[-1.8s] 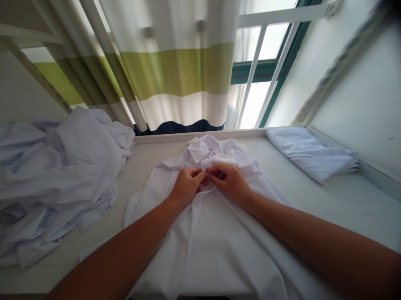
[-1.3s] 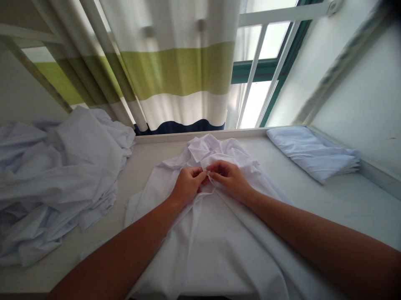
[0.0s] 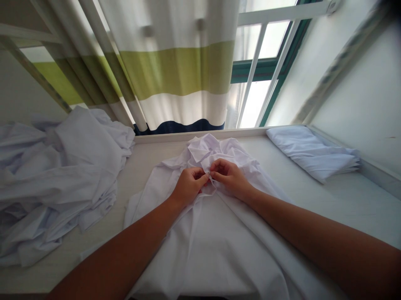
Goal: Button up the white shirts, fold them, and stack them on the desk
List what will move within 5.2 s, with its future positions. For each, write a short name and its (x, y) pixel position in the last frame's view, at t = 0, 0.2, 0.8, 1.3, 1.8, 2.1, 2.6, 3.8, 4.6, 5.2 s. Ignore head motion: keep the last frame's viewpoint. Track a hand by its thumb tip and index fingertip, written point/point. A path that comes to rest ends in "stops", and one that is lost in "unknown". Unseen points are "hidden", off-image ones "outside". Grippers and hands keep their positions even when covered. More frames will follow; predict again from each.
white button-up shirt: (211, 219) (211, 219) (211, 219) (211, 219) (212, 219) (211, 219) (211, 220) (211, 218) (214, 217) (218, 226)
left hand: (211, 176)/(210, 181) (212, 176)/(210, 180) (212, 175)/(207, 180) (211, 175)/(205, 180) (210, 176)/(204, 181) (211, 175)/(204, 181) (211, 176)/(205, 181) (213, 173)/(206, 178) (212, 175)/(203, 183) (204, 198)/(199, 201)
right hand: (209, 174)/(212, 171) (209, 175)/(212, 172) (209, 174)/(212, 172) (208, 174)/(213, 172) (210, 174)/(214, 172) (209, 173)/(212, 173) (209, 173)/(211, 174) (209, 171)/(213, 172) (212, 165)/(214, 173) (227, 188)/(231, 184)

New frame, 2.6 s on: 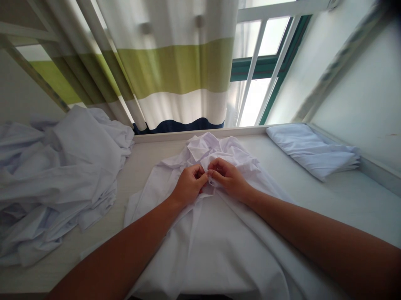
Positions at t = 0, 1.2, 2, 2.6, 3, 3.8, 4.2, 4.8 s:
white button-up shirt: (211, 218) (211, 216) (214, 216) (218, 225) (224, 227) (225, 216) (212, 212) (220, 211)
left hand: (211, 174)/(204, 180) (213, 172)/(206, 177) (212, 174)/(202, 182) (204, 197)/(199, 199) (227, 185)/(219, 186) (210, 163)/(205, 167) (207, 167)/(200, 174) (217, 174)/(210, 183)
right hand: (208, 172)/(211, 172) (209, 170)/(213, 171) (212, 164)/(214, 171) (227, 187)/(231, 182) (239, 195)/(237, 187) (256, 143)/(260, 152) (210, 168)/(213, 169) (218, 166)/(221, 174)

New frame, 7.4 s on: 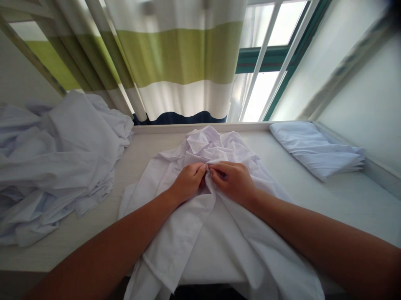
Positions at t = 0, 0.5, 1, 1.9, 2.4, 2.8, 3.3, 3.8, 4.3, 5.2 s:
left hand: (208, 165)/(206, 180) (210, 164)/(204, 179) (214, 168)/(210, 181) (217, 175)/(217, 182) (217, 176)/(217, 184) (216, 175)/(217, 182) (216, 175)/(218, 182) (217, 175)/(219, 183) (216, 175)/(217, 183) (218, 179)/(223, 187)
right hand: (213, 171)/(209, 175) (214, 168)/(210, 173) (214, 166)/(217, 171) (213, 168)/(214, 164) (215, 170)/(213, 165) (215, 169)/(213, 165) (215, 169)/(213, 164) (215, 169)/(213, 165) (215, 168)/(214, 166) (217, 175)/(217, 170)

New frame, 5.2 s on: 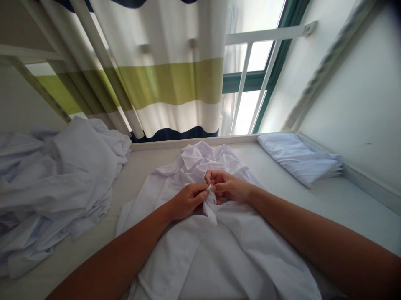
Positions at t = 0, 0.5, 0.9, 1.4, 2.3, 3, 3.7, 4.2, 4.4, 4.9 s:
white button-up shirt: (210, 226) (210, 226) (210, 225) (218, 224) (235, 228) (215, 217) stops
left hand: (211, 192)/(217, 199) (209, 186)/(211, 197) (210, 186)/(208, 196) (207, 183)/(196, 189) (234, 204)/(226, 208) (204, 170)/(203, 178) (207, 170)/(206, 176) (207, 170)/(206, 173) (207, 170)/(208, 171) (209, 172)/(211, 171)
right hand: (210, 189)/(210, 184) (211, 190)/(208, 181) (210, 188)/(209, 182) (207, 182)/(207, 173) (245, 208)/(244, 200) (214, 176)/(218, 180) (212, 175)/(213, 171) (212, 175)/(209, 171) (216, 170)/(209, 171) (211, 177)/(211, 173)

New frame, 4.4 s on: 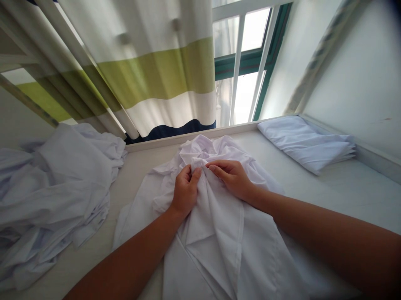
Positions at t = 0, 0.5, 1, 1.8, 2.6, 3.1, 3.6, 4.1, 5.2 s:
left hand: (201, 167)/(204, 168) (204, 169)/(207, 168) (203, 170)/(206, 176) (207, 171)/(210, 168) (204, 172)/(210, 170) (208, 175)/(211, 169) (209, 176)/(210, 171) (207, 176)/(210, 171) (204, 173)/(205, 175)
right hand: (210, 167)/(204, 169) (206, 175)/(207, 171) (205, 175)/(206, 172) (207, 176)/(206, 171) (207, 174)/(205, 170) (208, 176)/(206, 171) (206, 178)/(205, 174) stops

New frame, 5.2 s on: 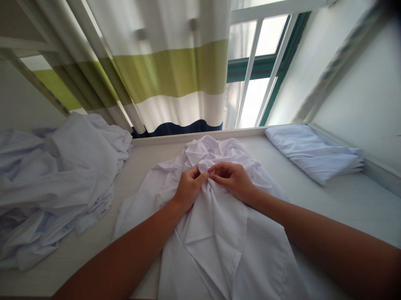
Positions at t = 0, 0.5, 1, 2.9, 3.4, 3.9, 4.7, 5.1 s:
white button-up shirt: (209, 222) (209, 221) (209, 222) (220, 250) (219, 264) (201, 284) (200, 221) (204, 240)
left hand: (210, 173)/(211, 175) (210, 172)/(211, 173) (212, 172)/(215, 168) outside/(199, 248) outside outside (142, 152)/(146, 159) (114, 189)/(117, 189)
right hand: (210, 176)/(209, 173) (210, 176)/(209, 173) (212, 176)/(213, 172) outside outside outside (258, 136)/(251, 146) unknown

